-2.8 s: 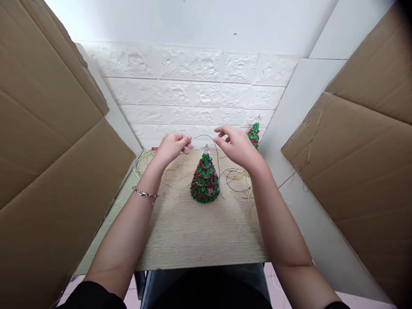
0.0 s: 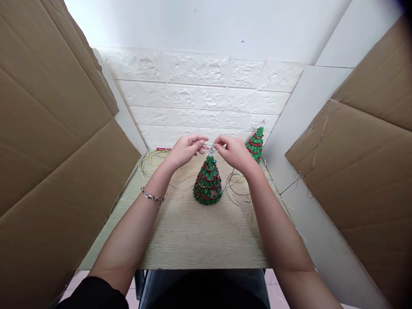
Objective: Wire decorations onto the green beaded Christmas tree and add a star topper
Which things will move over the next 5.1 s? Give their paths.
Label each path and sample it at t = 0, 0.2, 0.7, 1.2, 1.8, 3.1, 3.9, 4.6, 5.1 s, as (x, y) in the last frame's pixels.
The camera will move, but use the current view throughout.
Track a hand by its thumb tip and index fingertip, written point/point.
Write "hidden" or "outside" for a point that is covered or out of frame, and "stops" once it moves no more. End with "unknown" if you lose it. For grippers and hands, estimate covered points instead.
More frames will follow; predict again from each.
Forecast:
left hand: (206, 143)/(209, 141) (207, 146)/(208, 147) stops

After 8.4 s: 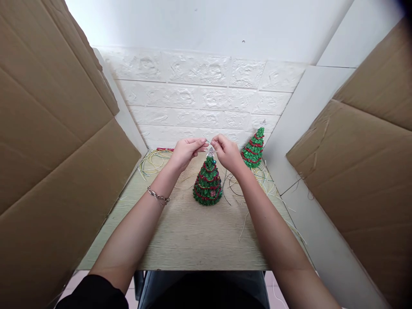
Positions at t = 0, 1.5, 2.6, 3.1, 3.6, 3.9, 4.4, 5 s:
green Christmas tree with star and baubles: (208, 183) (208, 183) (196, 145) (204, 147) (204, 148) stops
thin dark green wire: (226, 172) (264, 160) (255, 157) (228, 165) (228, 171) (228, 172) (225, 171) (223, 171)
left hand: (208, 139)/(207, 142) (205, 192)/(221, 177) (208, 146)/(202, 135) (214, 152)/(206, 137) (213, 151)/(205, 137) (213, 152)/(205, 138) (214, 153)/(205, 140) (215, 154)/(207, 143)
right hand: (212, 142)/(212, 147) (253, 119)/(248, 121) (245, 126)/(241, 128) (219, 135)/(216, 138) (221, 136)/(218, 140) (221, 137)/(217, 140) (218, 136)/(215, 139) (224, 138)/(219, 129)

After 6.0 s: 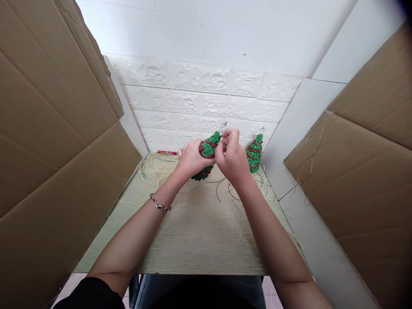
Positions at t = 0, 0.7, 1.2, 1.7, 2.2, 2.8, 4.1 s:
green Christmas tree with star and baubles: (206, 156) (201, 151) (201, 151) (203, 152) (198, 151) (205, 154) (202, 153)
thin dark green wire: (223, 178) (225, 168) (234, 158) (225, 169) (229, 163) (220, 149) (223, 146)
left hand: (217, 159)/(207, 149) (212, 154)/(203, 142) (210, 155)/(201, 140) (212, 155)/(203, 142) (208, 153)/(199, 139) (212, 159)/(204, 145) (212, 157)/(202, 143)
right hand: (222, 144)/(220, 136) (216, 155)/(219, 142) (228, 139)/(225, 143) (215, 149)/(215, 146) (224, 152)/(224, 157) (219, 148)/(218, 156) (218, 156)/(218, 147)

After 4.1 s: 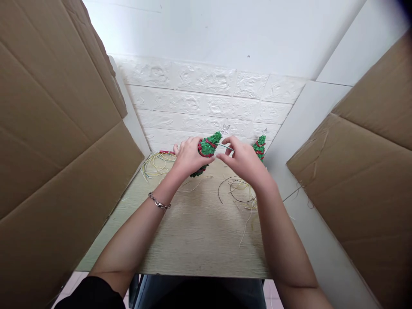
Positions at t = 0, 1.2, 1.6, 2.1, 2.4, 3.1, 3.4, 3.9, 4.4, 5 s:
green Christmas tree with star and baubles: (205, 154) (206, 154) (203, 154) (207, 155) (207, 155) (215, 194) (215, 189) (216, 168) (218, 166) (186, 138)
thin dark green wire: (227, 147) (228, 149) (230, 150) (227, 150) (222, 149) (220, 166) (220, 174) (219, 189) (218, 191) hidden
left hand: (214, 157)/(205, 143) (214, 159)/(206, 144) (212, 158)/(204, 142) (214, 161)/(207, 146) (215, 161)/(207, 147) (211, 206)/(233, 185) (206, 197)/(232, 174) (220, 173)/(224, 151) (230, 164)/(223, 146) (199, 137)/(187, 122)
right hand: (221, 156)/(221, 147) (224, 151)/(223, 149) (230, 150)/(227, 154) (226, 148)/(223, 153) (221, 148)/(221, 153) (232, 183)/(204, 163) (215, 176)/(205, 164) (209, 149)/(218, 146) (212, 146)/(222, 145) (219, 139)/(227, 125)

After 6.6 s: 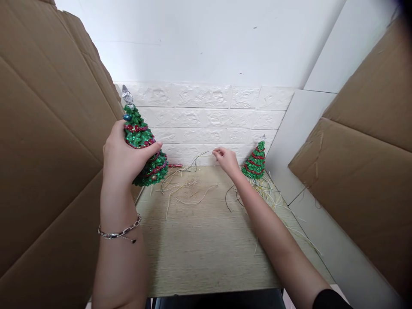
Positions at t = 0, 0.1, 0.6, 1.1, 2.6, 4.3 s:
green Christmas tree with star and baubles: (143, 149) (144, 149) (156, 151) (165, 152) (192, 188) (177, 179)
thin dark green wire: (192, 163) (199, 161) (221, 175) (209, 192) (220, 168) hidden
left hand: (160, 148)/(140, 131) (162, 148)/(141, 131) (172, 148)/(154, 132) (180, 149)/(164, 134) (206, 185)/(211, 165) (191, 173)/(190, 160)
right hand: (211, 153)/(210, 154) (218, 150)/(217, 152) (227, 149)/(227, 151) (208, 174)/(208, 169) (213, 158)/(216, 161) unknown

